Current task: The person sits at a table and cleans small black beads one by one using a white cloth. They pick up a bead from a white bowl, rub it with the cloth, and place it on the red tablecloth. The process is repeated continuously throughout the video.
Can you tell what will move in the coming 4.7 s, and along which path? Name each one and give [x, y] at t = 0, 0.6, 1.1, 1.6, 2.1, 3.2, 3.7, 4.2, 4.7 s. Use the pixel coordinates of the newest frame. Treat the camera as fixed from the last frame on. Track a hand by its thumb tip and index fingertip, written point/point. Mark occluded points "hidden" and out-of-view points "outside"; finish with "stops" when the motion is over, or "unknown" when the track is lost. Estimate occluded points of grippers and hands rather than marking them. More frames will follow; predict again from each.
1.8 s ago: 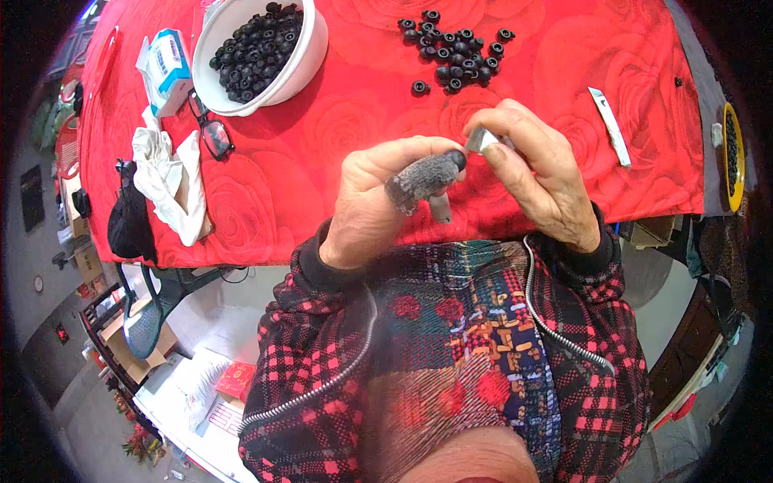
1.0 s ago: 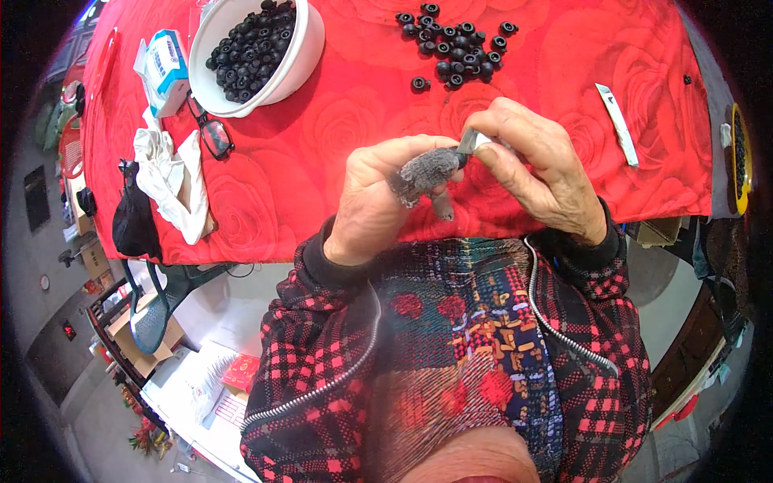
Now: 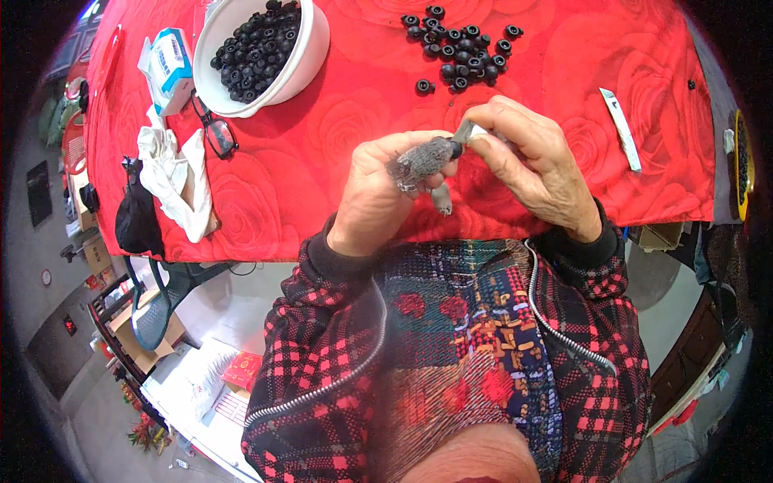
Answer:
small blade with white-wrapped handle: [469, 132] [475, 213] [491, 192] [494, 158] [500, 157] [518, 185] [530, 184] [510, 150] [481, 140]
black bead: [424, 87] [424, 87] [424, 87] [424, 87] [430, 77] [476, 196] [477, 165] [459, 153] [462, 157]
left hand: [424, 153]/[451, 139] [413, 134]/[445, 133] [428, 157]/[458, 164] [204, 84]/[183, 69] [435, 84]/[430, 66] [436, 189]/[469, 190] [452, 179]/[472, 164] [435, 166]/[458, 143] [439, 167]/[466, 147]
right hand: [478, 141]/[474, 129] [482, 220]/[468, 199] [456, 166]/[460, 148] [470, 142]/[479, 135] [476, 141]/[485, 132] [470, 208]/[464, 177] [467, 188]/[473, 148] [511, 164]/[495, 132] [485, 150]/[481, 129]

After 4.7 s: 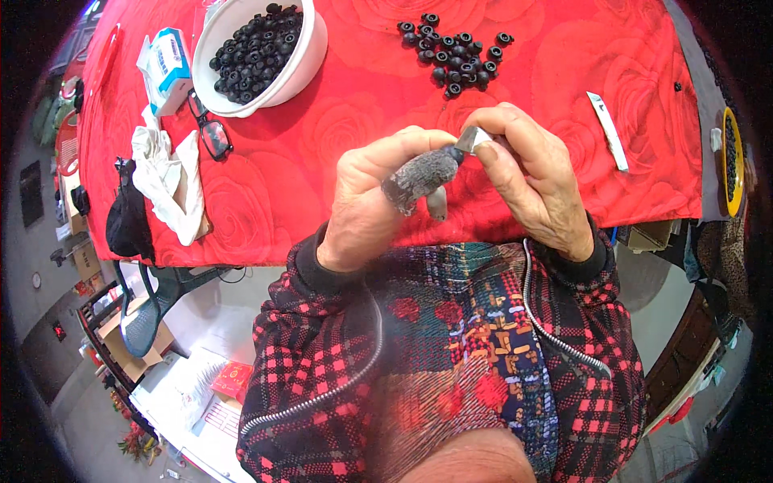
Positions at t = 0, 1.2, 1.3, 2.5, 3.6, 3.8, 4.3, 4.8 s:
small blade with white-wrapped handle: [473, 139] [489, 179] [495, 162] [464, 137] [463, 132] [464, 133] [497, 167] [493, 166]
black bead: [455, 155] [433, 132] [432, 133] [445, 153] [446, 148] [447, 148] [416, 126] [453, 158]
left hand: [434, 164]/[460, 145] [409, 139]/[431, 128] [411, 143]/[432, 129] [423, 159]/[447, 144] [421, 154]/[446, 142] [422, 153]/[447, 142] [398, 137]/[424, 121] [424, 171]/[435, 142]
right hand: [478, 148]/[473, 129] [489, 196]/[477, 182] [492, 183]/[481, 164] [467, 148]/[461, 123] [465, 144]/[462, 122] [466, 146]/[463, 124] [482, 189]/[475, 171] [455, 171]/[456, 143]

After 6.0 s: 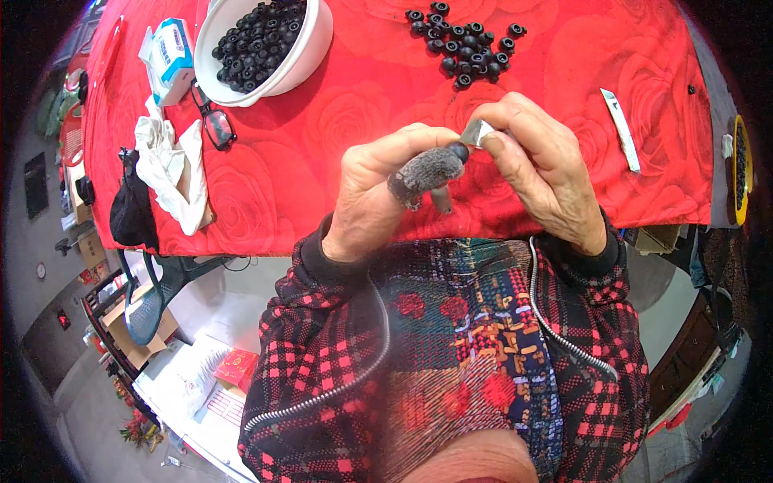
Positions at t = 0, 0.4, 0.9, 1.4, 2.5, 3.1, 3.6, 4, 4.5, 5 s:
small blade with white-wrapped handle: [478, 133] [476, 134] [475, 131] [471, 136] [469, 156] [503, 220] [480, 157] [474, 150] [471, 139] [491, 218]
black bead: [459, 152] [460, 150] [459, 147] [459, 153] [451, 145] [450, 167] [451, 175] [455, 167] [455, 157] [435, 141]
left hand: [441, 163]/[459, 143] [452, 167]/[460, 140] [453, 161]/[463, 138] [437, 155]/[459, 145] [437, 154]/[454, 142] [421, 176]/[455, 153] [434, 188]/[454, 164] [431, 175]/[454, 154] [430, 166]/[453, 145] [411, 150]/[435, 134]
right hand: [487, 141]/[480, 126] [484, 140]/[477, 126] [482, 138]/[475, 125] [480, 142]/[474, 132] [461, 167]/[452, 124] [444, 192]/[460, 167] [487, 170]/[481, 144] [481, 163]/[475, 139] [478, 151]/[474, 130] [493, 221]/[474, 202]

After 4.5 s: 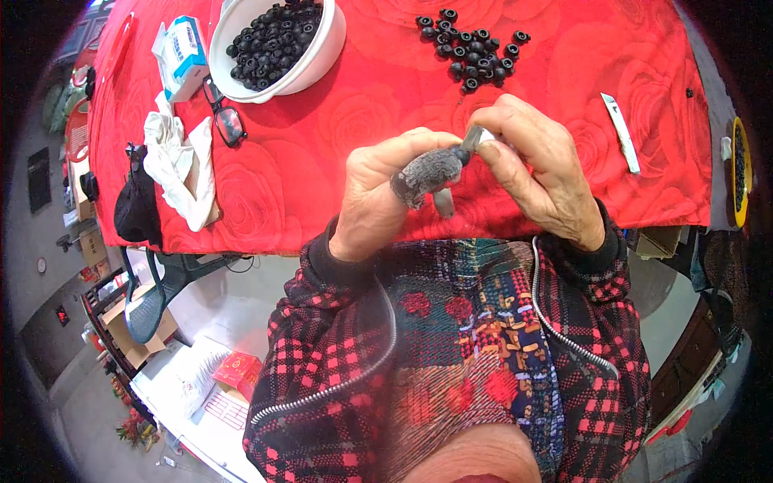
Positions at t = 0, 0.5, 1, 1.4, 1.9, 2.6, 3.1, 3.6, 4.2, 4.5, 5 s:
small blade with white-wrapped handle: [478, 138] [498, 212] [488, 200] [530, 136] [542, 132] [522, 161] [524, 219] [519, 235] [486, 142] stops
black bead: [463, 155] [443, 140] [451, 135] hidden hidden hidden hidden hidden hidden hidden hidden
black bead: [470, 85] [470, 85] [470, 85] [470, 85] [467, 84] [481, 150] [475, 196] [479, 183] [468, 166] stops
left hand: [439, 162]/[461, 144] [421, 148]/[444, 134] [421, 138]/[445, 133] [264, 73]/[263, 53] [462, 93]/[460, 78] [459, 148]/[482, 157] [465, 196]/[479, 200] [461, 179]/[483, 164] [451, 174]/[471, 145] [449, 172]/[467, 148] [446, 165]/[468, 144]
right hand: [485, 148]/[481, 129] [499, 215]/[481, 196] [469, 178]/[458, 141] [516, 137]/[504, 109] [524, 129]/[521, 107] [480, 163]/[481, 129] [472, 209]/[474, 171] [478, 205]/[486, 161] [489, 151]/[483, 135] stops

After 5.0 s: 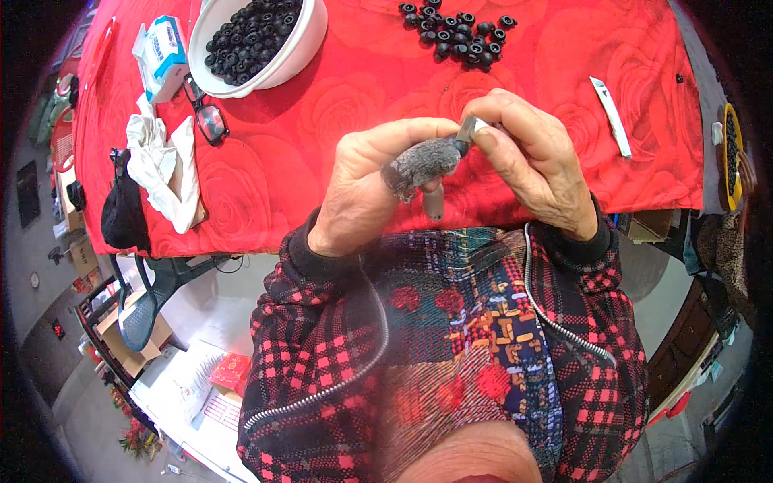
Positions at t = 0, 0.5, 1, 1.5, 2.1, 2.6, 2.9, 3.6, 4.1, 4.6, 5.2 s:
small blade with white-wrapped handle: [472, 128] [474, 129] [450, 208] [482, 149] [482, 120] [470, 119] [493, 192] [500, 173] [505, 210] [474, 121] [470, 120]
black bead: [460, 146] [461, 148] [428, 108] [458, 132] [455, 133] [456, 134] [419, 108] [458, 162] [456, 145] [456, 139] [456, 134]
left hand: [434, 152]/[456, 130] [435, 153]/[457, 133] [411, 119]/[431, 107] [441, 150]/[462, 125] [427, 141]/[452, 123] [427, 140]/[453, 125] [400, 117]/[426, 105] [437, 178]/[457, 150] [427, 151]/[455, 130] [429, 144]/[453, 121] [425, 143]/[454, 126]
right hand: [476, 136]/[470, 121] [477, 138]/[472, 125] [463, 212]/[459, 199] [465, 154]/[461, 112] [484, 132]/[477, 104] [475, 131]/[472, 108] [486, 198]/[480, 180] [460, 184]/[460, 149] [468, 180]/[473, 144] [483, 129]/[472, 111] [475, 128]/[470, 115]

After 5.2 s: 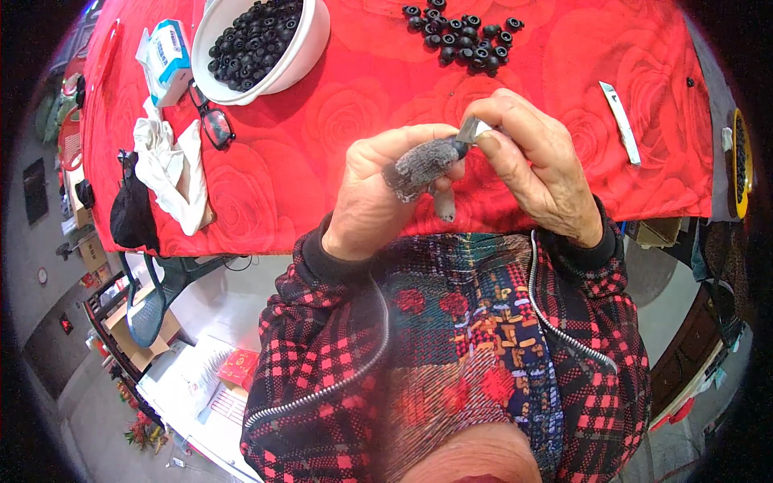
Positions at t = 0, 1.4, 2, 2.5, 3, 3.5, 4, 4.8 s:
small blade with white-wrapped handle: [475, 129] [470, 120] hidden hidden [471, 119] [464, 205] [480, 183] [515, 210]
black bead: [459, 146] hidden [457, 136] [457, 135] [457, 135] [421, 110] [445, 140] [440, 144]

